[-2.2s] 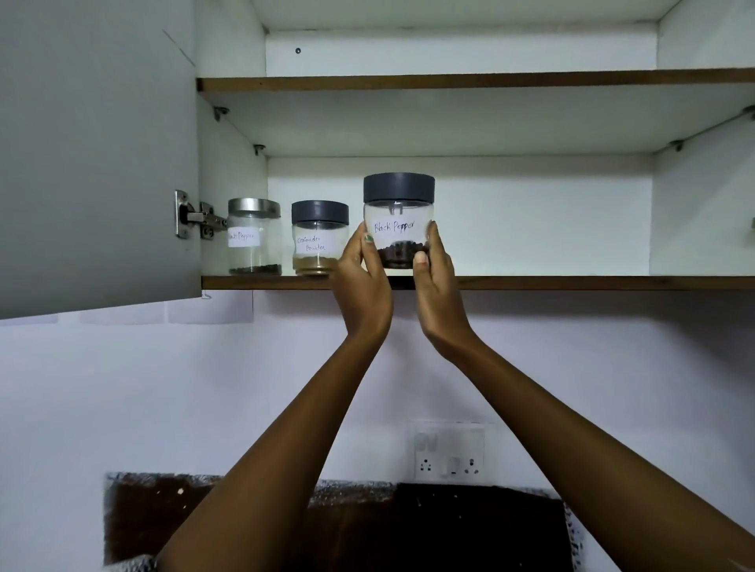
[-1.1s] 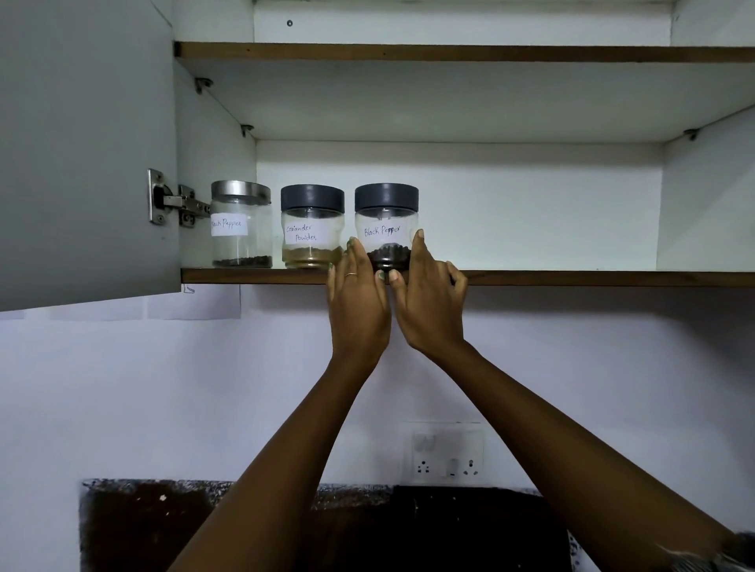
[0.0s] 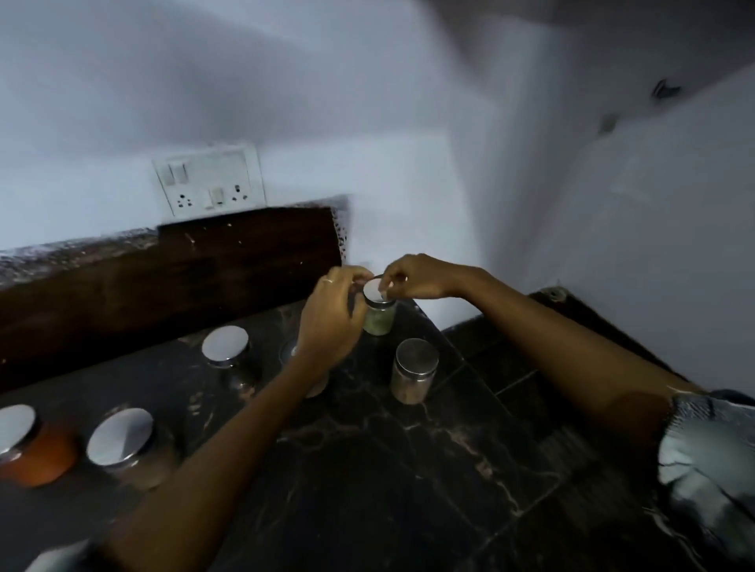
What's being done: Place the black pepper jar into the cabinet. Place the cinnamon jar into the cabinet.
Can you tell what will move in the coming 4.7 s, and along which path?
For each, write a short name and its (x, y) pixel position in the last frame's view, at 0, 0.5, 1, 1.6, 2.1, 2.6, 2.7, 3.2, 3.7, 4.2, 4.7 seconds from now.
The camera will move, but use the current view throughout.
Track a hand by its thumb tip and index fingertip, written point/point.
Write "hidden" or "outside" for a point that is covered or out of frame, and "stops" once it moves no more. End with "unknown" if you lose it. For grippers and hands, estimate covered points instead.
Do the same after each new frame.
cinnamon jar with steel lid: (414, 372) (412, 375) (411, 372) (324, 316) (174, 270) (119, 274) (111, 268) (117, 253) (137, 220) (89, 163) outside
left hand: (359, 292)/(368, 275) (416, 409)/(394, 366) (422, 394)/(394, 360) (325, 331)/(308, 301) (174, 279)/(168, 241) (104, 261)/(117, 236) (93, 257)/(119, 234) (75, 228)/(129, 222) (97, 213)/(156, 214) (44, 159)/(113, 160) outside
right hand: (388, 295)/(383, 296) (430, 386)/(396, 349) (419, 381)/(395, 346) (300, 310)/(297, 282) (136, 246)/(95, 207) (25, 234)/(72, 212) (27, 226)/(48, 198) (62, 204)/(94, 188) (84, 165)/(117, 166) (76, 90)/(90, 92) outside

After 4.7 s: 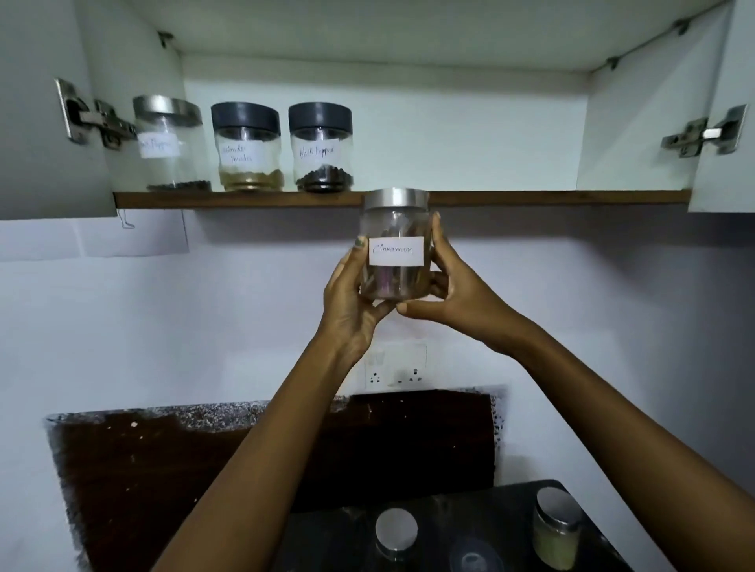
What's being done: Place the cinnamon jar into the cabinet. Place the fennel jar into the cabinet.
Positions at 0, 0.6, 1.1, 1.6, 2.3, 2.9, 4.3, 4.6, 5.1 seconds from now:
cinnamon jar with steel lid: (395, 244) (409, 139) (404, 141) (391, 145) (388, 144) (388, 159) stops
fennel jar with steel lid: (556, 528) (556, 528) (556, 528) (556, 528) (556, 528) (556, 528) (552, 524) (558, 537) (516, 468)
left hand: (367, 240)/(384, 244) (371, 156)/(370, 141) (378, 166)/(372, 136) (380, 189)/(358, 149) (403, 214)/(368, 162) (442, 313)/(447, 282) (572, 565)/(530, 509) (574, 570)/(558, 524) (525, 482)/(501, 440)
right hand: (397, 306)/(434, 213) (408, 186)/(452, 113) (410, 184)/(444, 118) (381, 200)/(420, 133) (401, 223)/(411, 159) (467, 291)/(460, 278) (547, 521)/(540, 480) (550, 538)/(543, 498) (495, 454)/(507, 433)

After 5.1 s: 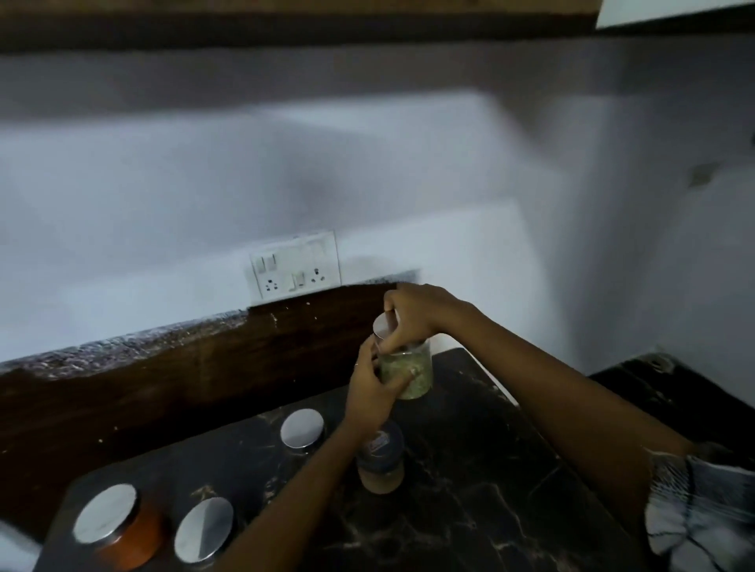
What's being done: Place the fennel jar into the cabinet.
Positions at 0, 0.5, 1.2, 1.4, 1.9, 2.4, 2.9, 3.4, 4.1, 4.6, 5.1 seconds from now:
fennel jar with steel lid: (405, 357) (268, 368) (150, 468) (136, 469) (130, 425) (154, 386) (141, 344) hidden outside outside outside
left hand: (412, 370)/(389, 333) (313, 333)/(286, 301) (216, 358)/(230, 322) (203, 334)/(241, 321) (201, 329)/(240, 306) (243, 388)/(252, 333) (253, 363)/(247, 307) (230, 77)/(221, 35) outside outside (307, 37)/outside
right hand: (378, 351)/(393, 325) (252, 313)/(275, 273) (161, 345)/(211, 298) (144, 346)/(179, 308) (154, 303)/(213, 286) (183, 267)/(244, 255) (159, 226)/(230, 213) (272, 14)/outside outside outside outside

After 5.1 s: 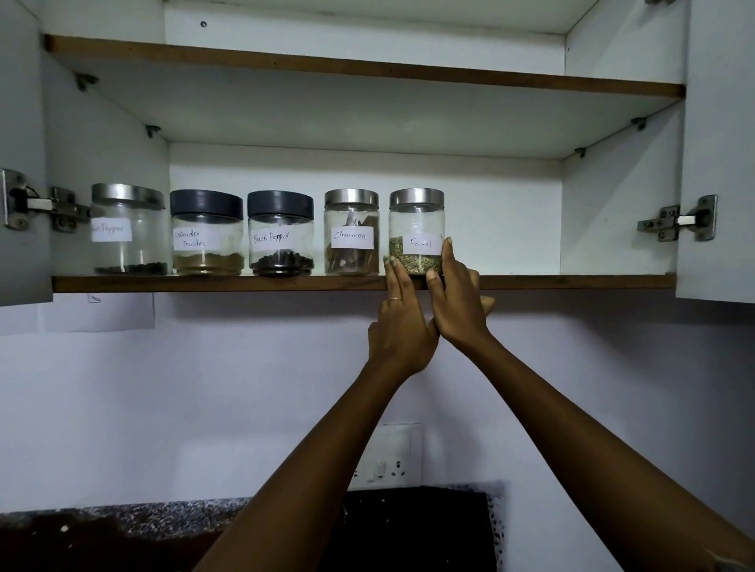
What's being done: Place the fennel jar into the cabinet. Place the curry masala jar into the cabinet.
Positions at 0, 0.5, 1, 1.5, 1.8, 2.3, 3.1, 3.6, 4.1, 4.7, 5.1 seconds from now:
masala jar with dark lid: outside outside outside outside outside outside (386, 546) (377, 536) (373, 561) outside (371, 571)
left hand: (444, 312)/(396, 256) (430, 308)/(393, 258) (417, 463)/(420, 439) outside outside outside outside/(364, 514) (367, 548)/(365, 523) outside/(368, 551) outside/(378, 560) outside/(373, 560)
right hand: (434, 267)/(451, 233) (427, 273)/(447, 240) (451, 428)/(434, 425) outside outside outside (351, 543)/(358, 481) (333, 516)/(332, 478) (338, 546)/(332, 501) (333, 542)/(343, 507) (332, 523)/(344, 517)

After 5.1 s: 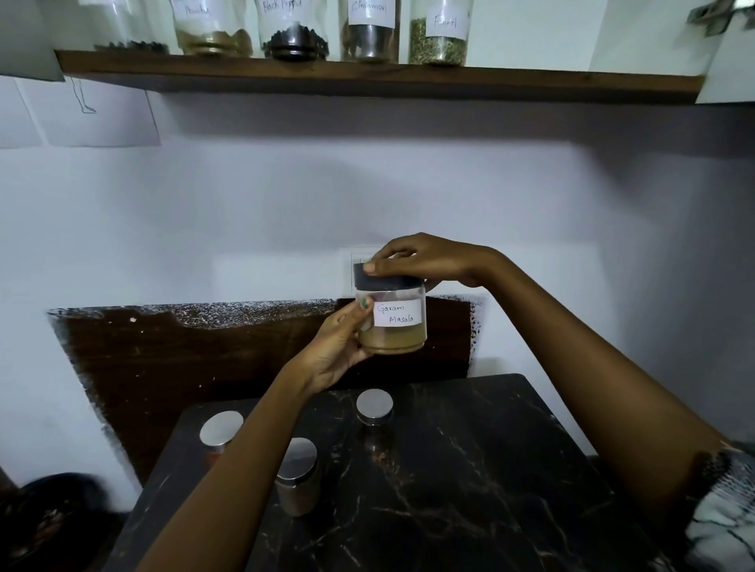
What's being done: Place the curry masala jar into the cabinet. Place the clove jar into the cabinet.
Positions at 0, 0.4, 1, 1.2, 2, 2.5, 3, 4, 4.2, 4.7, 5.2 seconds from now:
masala jar with dark lid: (390, 308) (390, 300) (472, 147) (524, 71) (530, 7) (520, 12) (511, 16) hidden hidden hidden hidden
cloves jar with steel lid: (375, 420) (375, 420) (375, 420) (375, 420) (375, 420) (375, 420) (375, 420) (375, 420) (368, 417) (371, 423) (387, 370)
left hand: (379, 304)/(391, 302) (377, 294)/(391, 293) (448, 135)/(469, 143) (488, 83)/(503, 72) (509, 66)/(488, 24) (523, 99)/(488, 39) (524, 104)/(489, 42) (370, 420)/(352, 386) (379, 436)/(361, 402) (382, 444)/(365, 406) (400, 383)/(382, 360)
right hand: (366, 263)/(372, 270) (383, 253)/(380, 238) (467, 203)/(529, 99) (507, 138)/(597, 26) (523, 64)/outside (513, 67)/(553, 2) (505, 77)/(551, 10) (367, 398)/(365, 365) (368, 425)/(364, 381) (367, 425)/(369, 389) (373, 364)/(386, 342)

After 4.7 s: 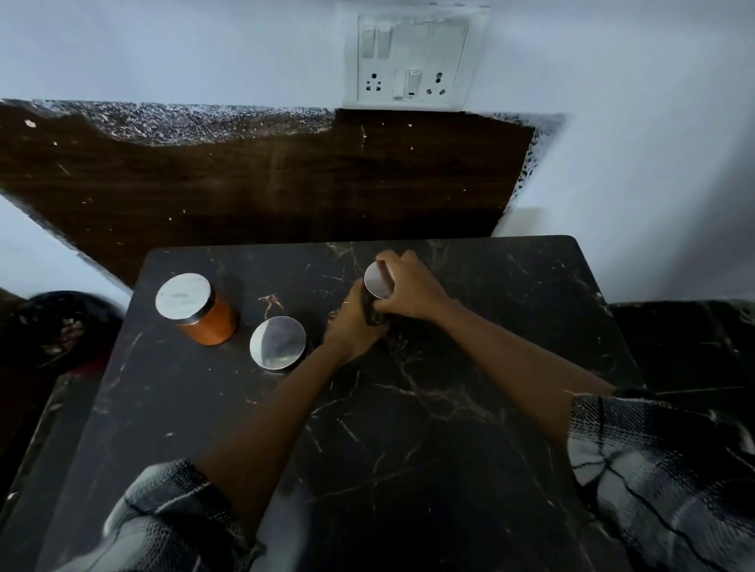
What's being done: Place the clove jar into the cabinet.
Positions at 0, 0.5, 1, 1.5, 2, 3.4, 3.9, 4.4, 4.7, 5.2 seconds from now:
cloves jar with steel lid: (379, 292) (421, 258) (555, 263) hidden hidden hidden hidden hidden hidden hidden
left hand: (391, 324)/(373, 276) (428, 272)/(403, 230) (456, 214)/(448, 152) (490, 229)/(474, 164) (468, 195)/(468, 157) (485, 263)/(448, 157) (477, 247)/(442, 141) unknown
right hand: (374, 305)/(378, 257) (389, 245)/(412, 204) (413, 103)/(424, 45) (407, 79)/(478, 74) (393, 22)/(468, 42) (521, 87)/(493, 24) (499, 35)/outside unknown

